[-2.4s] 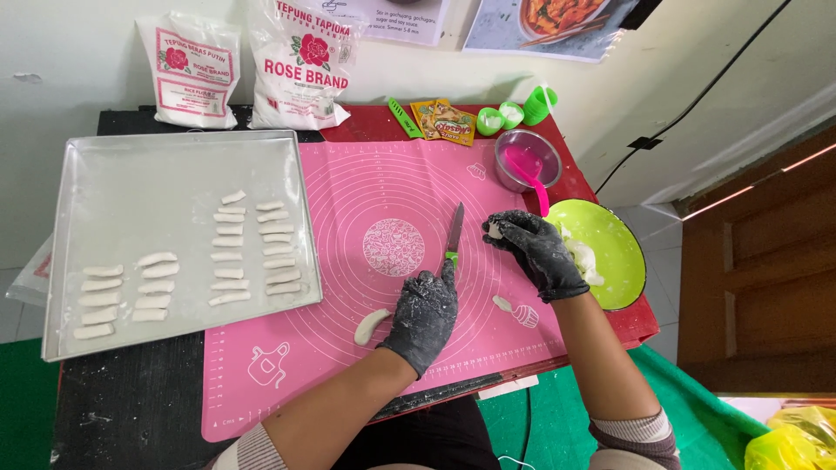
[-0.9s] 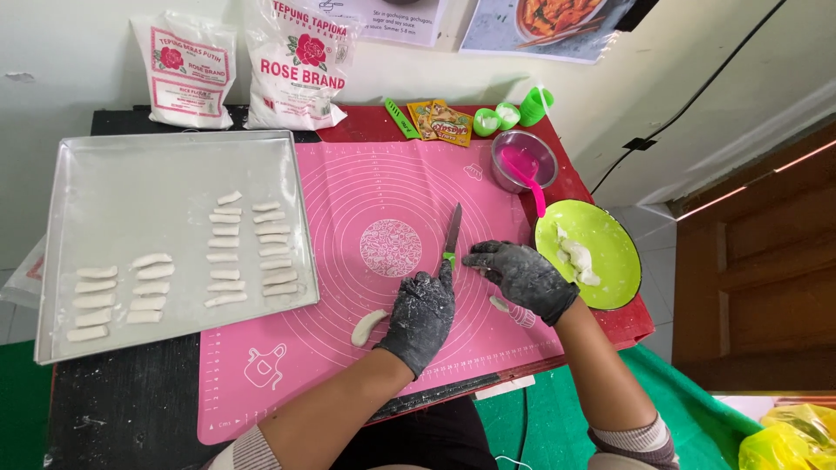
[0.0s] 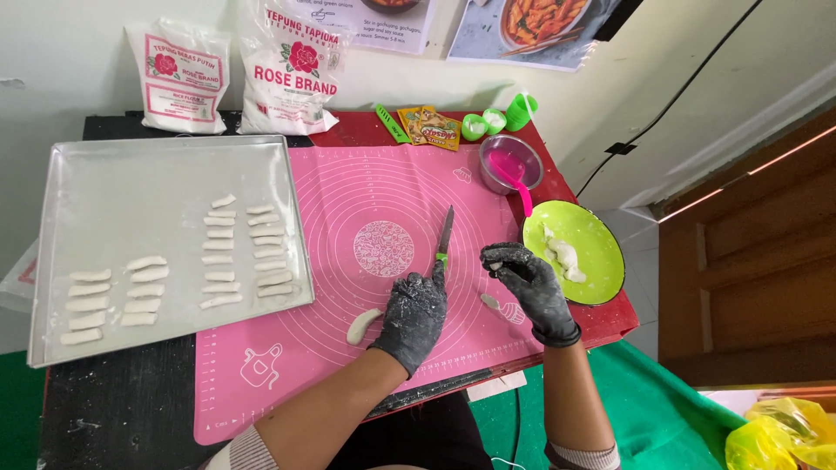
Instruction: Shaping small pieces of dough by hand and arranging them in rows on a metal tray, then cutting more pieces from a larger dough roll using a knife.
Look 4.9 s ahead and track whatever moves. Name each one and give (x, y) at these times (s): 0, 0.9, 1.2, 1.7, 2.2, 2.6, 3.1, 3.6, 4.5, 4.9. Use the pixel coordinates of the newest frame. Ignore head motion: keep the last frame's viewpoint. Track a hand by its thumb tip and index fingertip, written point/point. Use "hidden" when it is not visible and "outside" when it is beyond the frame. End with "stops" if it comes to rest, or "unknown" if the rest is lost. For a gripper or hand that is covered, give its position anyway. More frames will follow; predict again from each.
small white dough lump: (495, 266) (496, 262) (501, 266) (503, 268) (497, 266) (501, 265) (533, 257) (566, 250) (512, 260) (504, 275)
left hand: (428, 296)/(437, 268) (427, 300)/(437, 269) (429, 300)/(437, 269) (428, 300)/(438, 270) (428, 299)/(438, 270) (429, 298)/(437, 269) (427, 298)/(437, 270) (426, 298)/(436, 270) (460, 313)/(472, 287) (462, 314)/(470, 288)
right hand: (493, 268)/(487, 250) (500, 256)/(492, 252) (503, 257)/(499, 252) (503, 258)/(500, 253) (495, 263)/(486, 249) (495, 265)/(488, 248) (517, 272)/(513, 266) (552, 261)/(564, 248) (503, 269)/(508, 245) (486, 293)/(478, 275)

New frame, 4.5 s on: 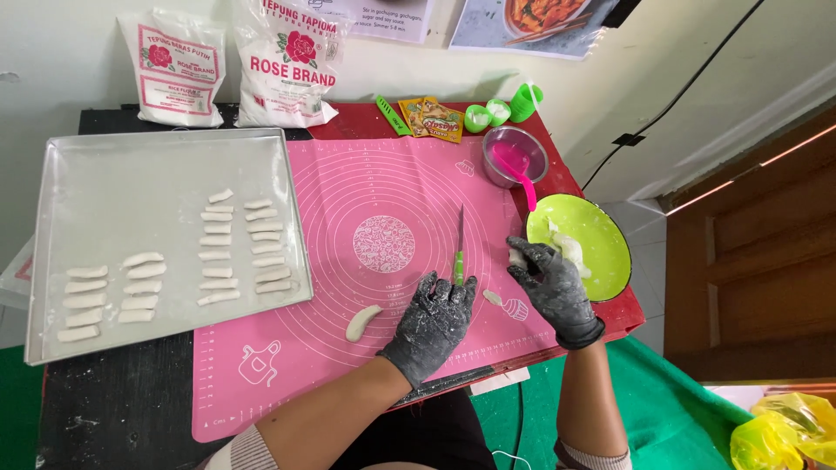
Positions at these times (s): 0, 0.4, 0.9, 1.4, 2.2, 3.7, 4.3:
small white dough lump: (516, 257) (507, 272) (497, 288) (494, 290) (537, 266) hidden (500, 261)
left hand: (463, 310)/(475, 283) (464, 310)/(473, 285) (460, 308)/(473, 286) (463, 311)/(478, 290) (485, 310)/(472, 300) (355, 263)/(359, 239) (354, 270)/(359, 243)
right hand: (506, 266)/(511, 240) (489, 290)/(481, 272) (487, 298)/(489, 273) (482, 294)/(479, 277) (541, 267)/(538, 255) (497, 275)/(485, 250) (345, 335)/(348, 314)

